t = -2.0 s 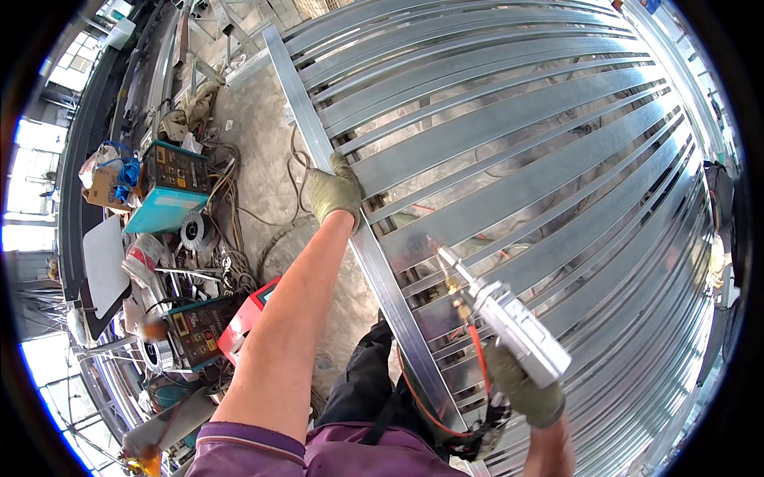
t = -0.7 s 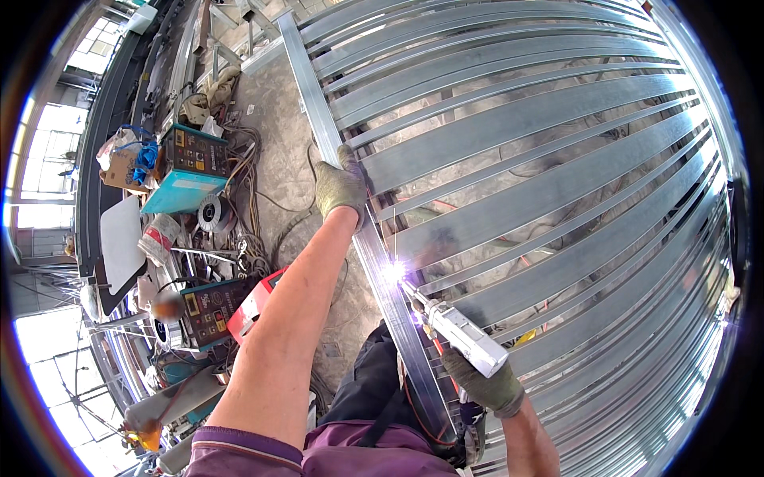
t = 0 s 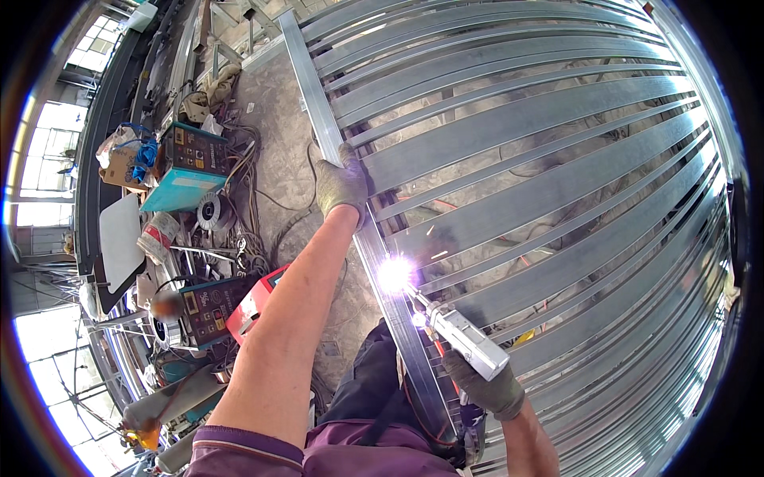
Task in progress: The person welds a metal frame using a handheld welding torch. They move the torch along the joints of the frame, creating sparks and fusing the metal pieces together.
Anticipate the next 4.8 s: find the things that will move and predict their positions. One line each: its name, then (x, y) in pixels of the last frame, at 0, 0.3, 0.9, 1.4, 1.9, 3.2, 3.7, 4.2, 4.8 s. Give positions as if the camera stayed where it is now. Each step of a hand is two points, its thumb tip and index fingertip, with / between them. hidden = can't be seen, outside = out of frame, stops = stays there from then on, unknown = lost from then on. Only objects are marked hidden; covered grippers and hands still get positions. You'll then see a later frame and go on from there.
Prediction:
silver handheld welding torch: (466, 339) (465, 340) (465, 342) (479, 352) (470, 353) (469, 358) (468, 362) (467, 367) (489, 397)
right hand: (445, 363)/(447, 341) (445, 363)/(446, 340) (444, 367)/(447, 343) (459, 380)/(460, 360) (449, 383)/(452, 362) (448, 385)/(450, 365) (447, 386)/(451, 365) (447, 391)/(449, 371) (466, 418)/(471, 401)

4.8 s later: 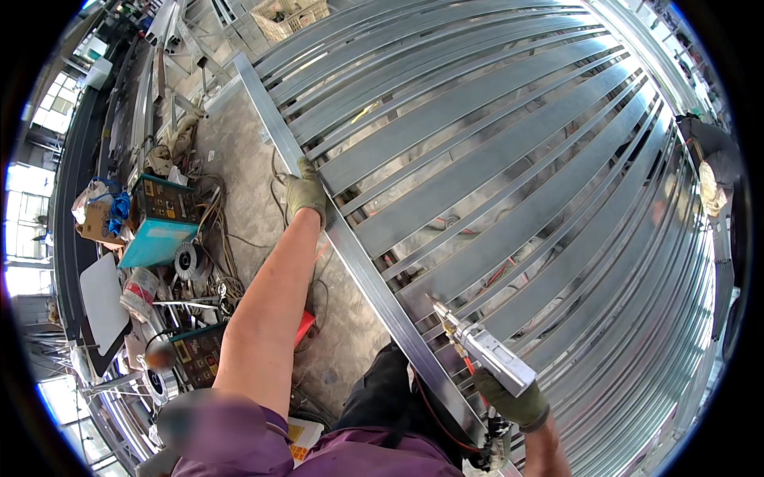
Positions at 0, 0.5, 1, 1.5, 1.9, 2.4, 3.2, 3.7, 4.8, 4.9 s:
silver handheld welding torch: (493, 354) (472, 331) (469, 332) (466, 332) (466, 333) (465, 334) (468, 337) stops
left hand: (303, 161)/(298, 178) (320, 238)/(329, 236) (321, 245)/(337, 239) (317, 245)/(334, 241) (316, 246)/(332, 242) (316, 245)/(331, 240) stops
right hand: (477, 382)/(476, 364) (462, 358)/(458, 340) (456, 360)/(453, 335) (454, 359)/(450, 337) (453, 360)/(449, 339) (452, 363)/(449, 340) (456, 365)/(452, 343) (457, 367)/(452, 344) (458, 371)/(455, 348) (459, 373)/(455, 348)

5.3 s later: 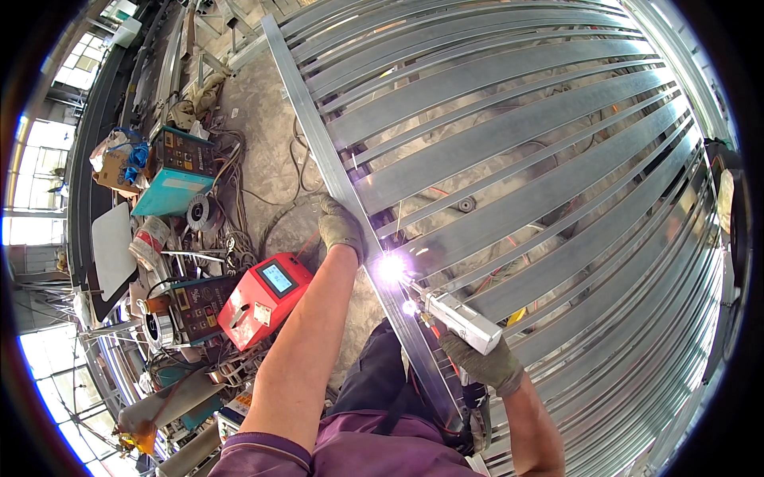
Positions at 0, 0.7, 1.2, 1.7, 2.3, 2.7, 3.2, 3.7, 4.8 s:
silver handheld welding torch: (460, 320) (460, 322) (460, 324) (461, 326) (463, 329) (463, 330) (464, 332) (465, 335) (470, 341)
right hand: (442, 348)/(441, 324) (442, 351)/(442, 326) (442, 352)/(443, 327) (443, 355)/(444, 329) (444, 356)/(445, 328) (445, 357)/(445, 330) (445, 358)/(446, 332) (446, 361)/(447, 334) (451, 368)/(452, 346)

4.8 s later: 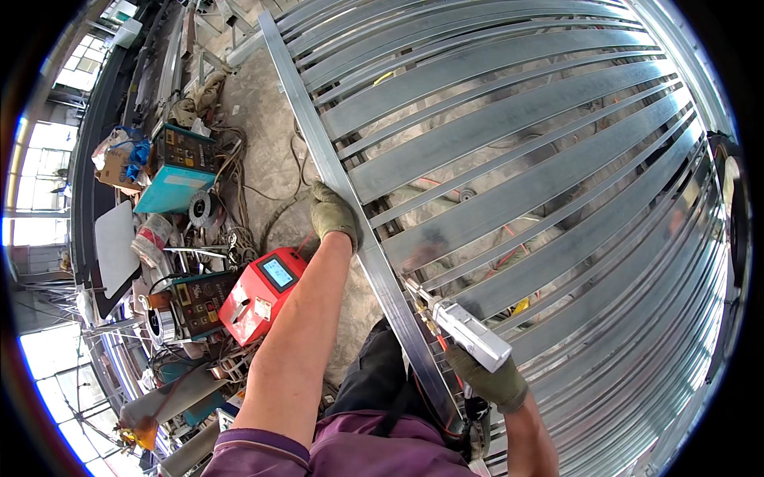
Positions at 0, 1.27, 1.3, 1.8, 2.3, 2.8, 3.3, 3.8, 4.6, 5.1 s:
silver handheld welding torch: (468, 332) (456, 321) (456, 321) (455, 322) (457, 324) (459, 326) (458, 328) (459, 331) (460, 334) (461, 336)

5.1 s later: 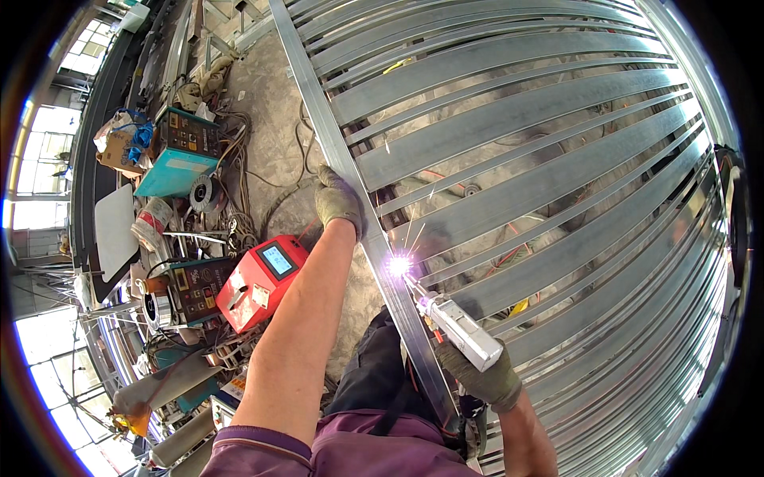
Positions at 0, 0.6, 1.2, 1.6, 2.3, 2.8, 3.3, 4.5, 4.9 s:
silver handheld welding torch: (462, 332) (465, 336) (449, 333) (446, 334) (463, 334) stops
left hand: (320, 165)/(332, 176) (318, 167)/(332, 176) (318, 167)/(336, 176) (327, 171)/(343, 179) (314, 354)/(313, 358) (341, 344)/(343, 348) stops

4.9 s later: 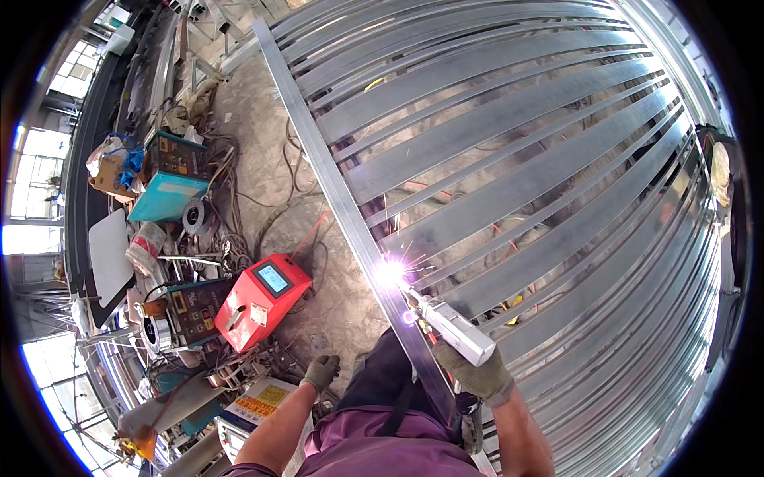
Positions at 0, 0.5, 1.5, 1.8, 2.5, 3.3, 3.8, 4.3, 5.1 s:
silver handheld welding torch: (456, 330) (457, 332) (458, 333) (455, 332) (475, 338) (465, 342) stops
right hand: (435, 356)/(438, 334) (440, 358)/(441, 333) (436, 358)/(440, 336) (436, 359)/(439, 336) (453, 365)/(457, 343) (449, 369)/(450, 344) stops

